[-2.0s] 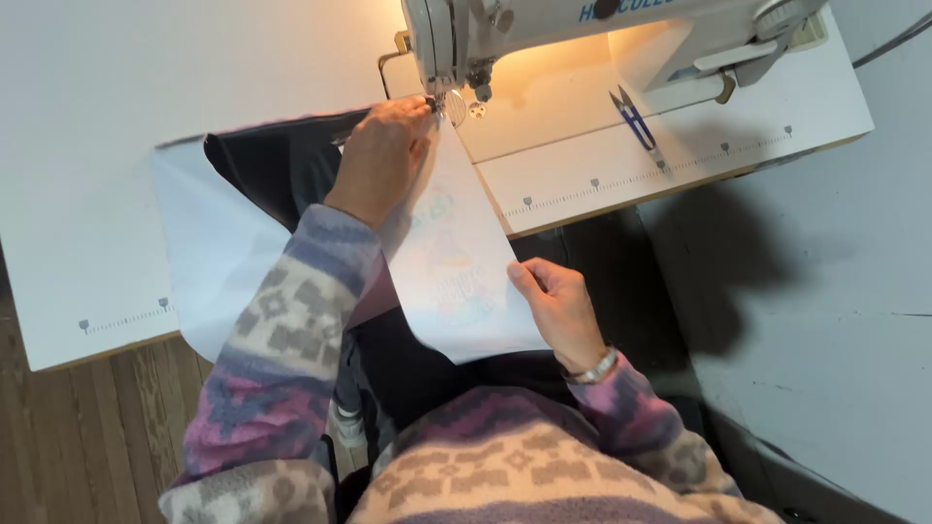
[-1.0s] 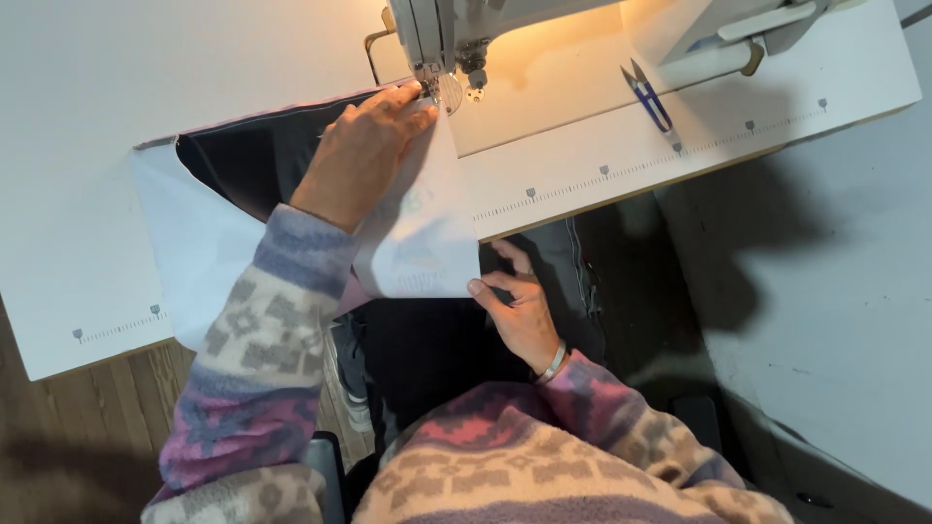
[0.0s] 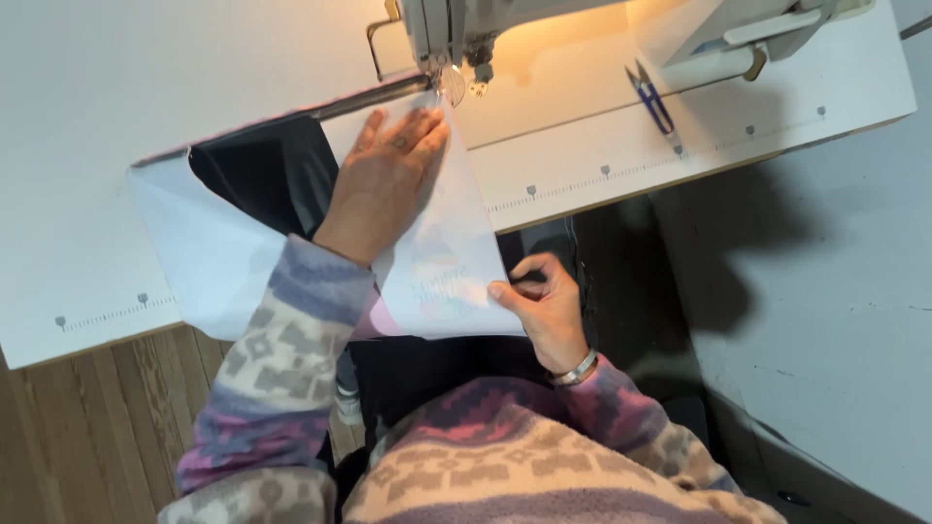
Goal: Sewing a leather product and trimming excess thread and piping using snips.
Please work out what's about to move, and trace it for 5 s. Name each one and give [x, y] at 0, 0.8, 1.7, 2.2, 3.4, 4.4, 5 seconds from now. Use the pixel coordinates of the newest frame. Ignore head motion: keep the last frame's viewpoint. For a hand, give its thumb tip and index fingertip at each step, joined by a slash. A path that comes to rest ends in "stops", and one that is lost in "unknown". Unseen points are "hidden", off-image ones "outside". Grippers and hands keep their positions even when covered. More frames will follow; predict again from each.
white, pink and black leather piece: [400, 247] [399, 250] [394, 242] [380, 225] [377, 172] [362, 127] [291, 102]
left hand: [435, 159]/[439, 130] [431, 154]/[439, 120] [431, 148]/[439, 107] [419, 122]/[432, 80] [415, 65]/[421, 26] [409, 19]/outside [409, 129]/[406, 72]
right hand: [498, 286]/[511, 272] [495, 282]/[490, 284] [490, 272]/[485, 275] [484, 250]/[477, 252] [492, 252]/[484, 256] [492, 241]/[475, 250] [498, 231]/[480, 249]

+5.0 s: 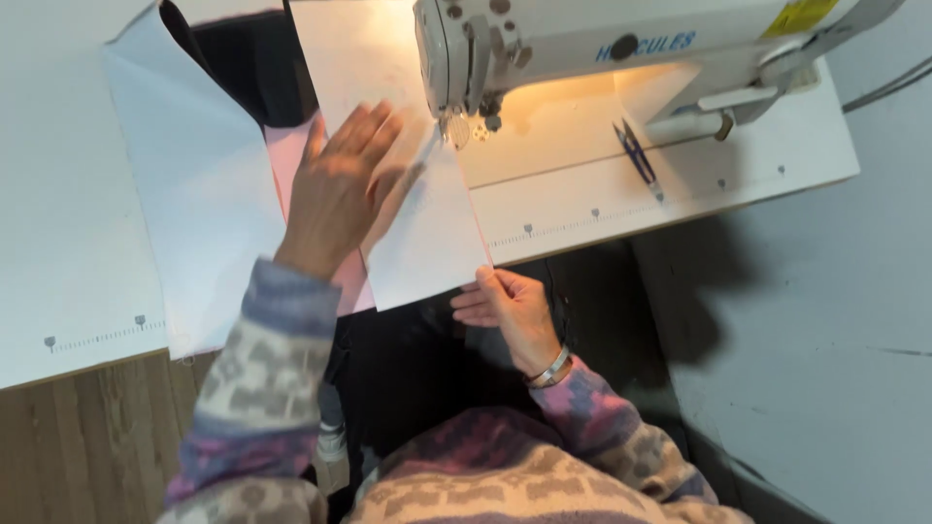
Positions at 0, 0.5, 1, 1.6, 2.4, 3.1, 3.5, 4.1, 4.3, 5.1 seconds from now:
white, pink and black leather piece: [291, 146] [302, 154] [297, 151] [294, 150] [288, 137] [282, 122] [280, 105] [271, 85] [270, 75] [271, 60]
left hand: [402, 174]/[402, 123] [392, 220]/[380, 168] [399, 233]/[389, 177] [396, 230]/[388, 178] [392, 218]/[384, 166] [381, 198]/[374, 149] [380, 182]/[374, 133] [381, 172]/[365, 116] [380, 168]/[365, 112] [378, 144]/[361, 85]
right hand: [484, 272]/[466, 288] [488, 277]/[479, 275] [470, 281]/[460, 239] [466, 286]/[463, 241] [460, 271]/[459, 226] [449, 255]/[449, 210] [444, 244]/[448, 195] [438, 230]/[443, 180] [438, 225]/[443, 175] [445, 218]/[447, 174]

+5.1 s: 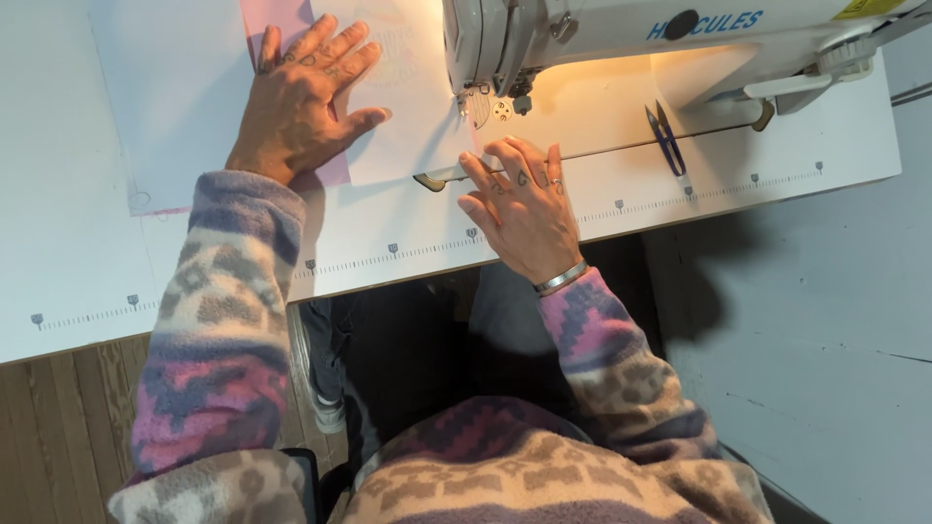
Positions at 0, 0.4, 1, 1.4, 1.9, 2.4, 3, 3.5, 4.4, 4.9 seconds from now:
white, pink and black leather piece: [277, 22] [250, 34] [238, 40] [240, 48] [241, 33] [253, 37] [228, 56] [205, 80] [72, 326] [87, 331]
blue thread snips: [666, 141] [666, 141] [666, 141] [666, 141] [666, 141] [666, 141] [666, 141] [666, 141] [652, 186] [487, 236]
left hand: [392, 120]/[374, 53] [393, 111]/[377, 36] [391, 112]/[367, 32] [389, 102]/[369, 28] [384, 96]/[365, 21] [386, 88]/[370, 18] [386, 96]/[360, 27] [352, 135]/[319, 86] [258, 278]/[171, 251] [354, 286]/[282, 240]
right hand: [462, 203]/[466, 156] [461, 193]/[465, 149] [468, 176]/[475, 135] [465, 171]/[474, 126] [603, 143]/[635, 108] [740, 147]/[768, 122] [704, 129]/[782, 84] [685, 159]/[760, 118] [666, 194]/[677, 190] [499, 231]/[509, 231]

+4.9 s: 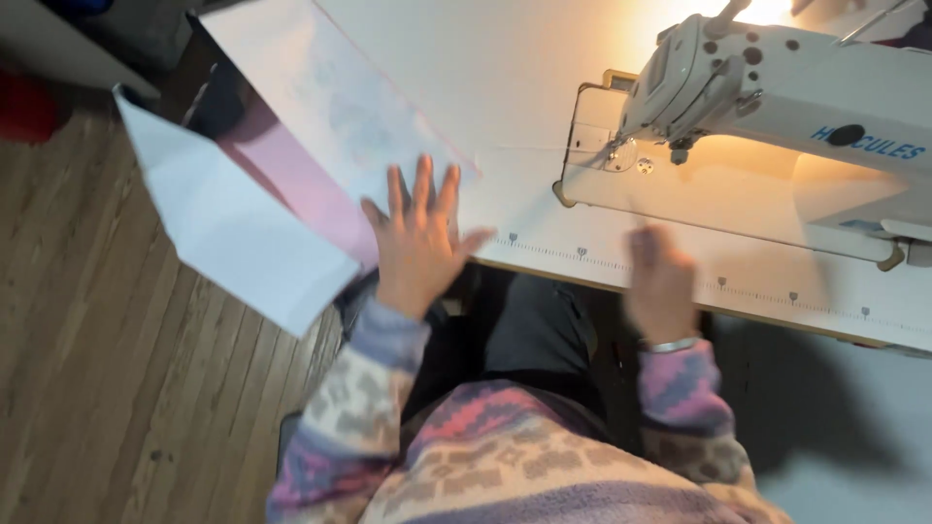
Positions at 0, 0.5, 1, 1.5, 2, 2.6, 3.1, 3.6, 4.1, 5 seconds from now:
white, pink and black leather piece: [284, 167] [299, 172] [304, 167] [296, 176] [297, 176] [289, 183] [288, 183] [293, 191] [291, 191] [298, 194]
blue thread snips: [641, 226] [533, 221] [491, 215] [488, 214] [491, 211] [485, 184] [477, 252] [479, 238] stops
left hand: [489, 228]/[452, 164] [420, 245]/[434, 199] [422, 245]/[429, 197] [424, 249]/[431, 202] [426, 250]/[434, 205] [389, 283]/[422, 238] [408, 261]/[419, 223] [416, 268]/[426, 225] stops
right hand: [634, 234]/[638, 240] [538, 246]/[535, 254] [499, 218]/[484, 242] [496, 216]/[483, 237] [500, 211]/[488, 230] [502, 196]/[491, 189] [488, 253]/[469, 277] [492, 240]/[468, 257] stops

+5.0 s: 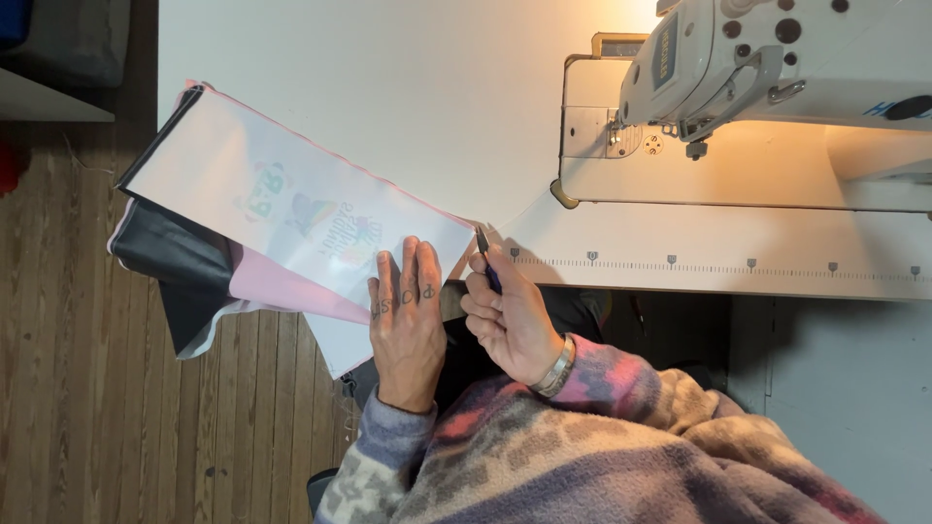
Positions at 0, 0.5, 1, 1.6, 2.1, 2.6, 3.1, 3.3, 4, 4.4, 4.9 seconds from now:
white, pink and black leather piece: [269, 240] [270, 241] [273, 145] [285, 85] [357, 146] [371, 175] [384, 184] [380, 185] [385, 186] stops
blue thread snips: [488, 262] [513, 258] [556, 244] [583, 256] [504, 322] [448, 326] stops
left hand: [423, 293]/[422, 245] [419, 290]/[417, 240] [429, 164]/[439, 136] [299, 174]/[280, 149] [385, 265]/[372, 215] [406, 335]/[419, 332] [409, 328]/[419, 326] [404, 329]/[416, 331] [413, 335]/[424, 333] stops
right hand: [494, 250]/[479, 270] [519, 238]/[500, 260] [568, 227]/[545, 250] [593, 239]/[563, 256] [497, 338]/[513, 320] [457, 315]/[487, 343] [446, 311]/[474, 337] stops

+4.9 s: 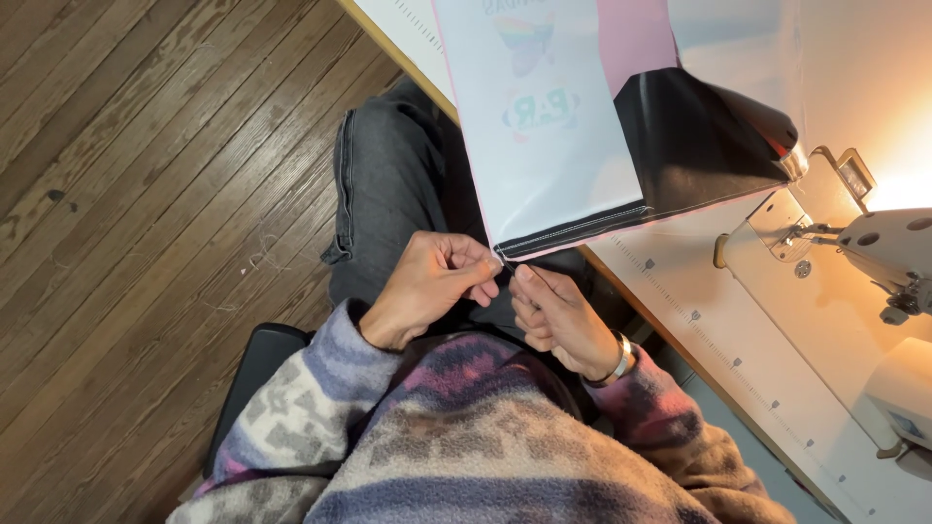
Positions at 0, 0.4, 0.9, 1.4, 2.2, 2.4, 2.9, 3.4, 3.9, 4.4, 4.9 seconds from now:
white, pink and black leather piece: [609, 119] [609, 125] [620, 132] [618, 135] stops
blue thread snips: [513, 269] [506, 270] [508, 269] [508, 272] [505, 271] [508, 281] [501, 269] [501, 264] [512, 296] [552, 328] [528, 281]
right hand: [525, 269]/[532, 303] [520, 270]/[520, 302] [521, 269]/[506, 303] [524, 273]/[510, 306] [521, 272]/[509, 304] [521, 272]/[503, 306] [516, 270]/[497, 299] [516, 269]/[496, 296] [527, 285]/[503, 313] [534, 326]/[547, 326] [522, 290]/[563, 316]

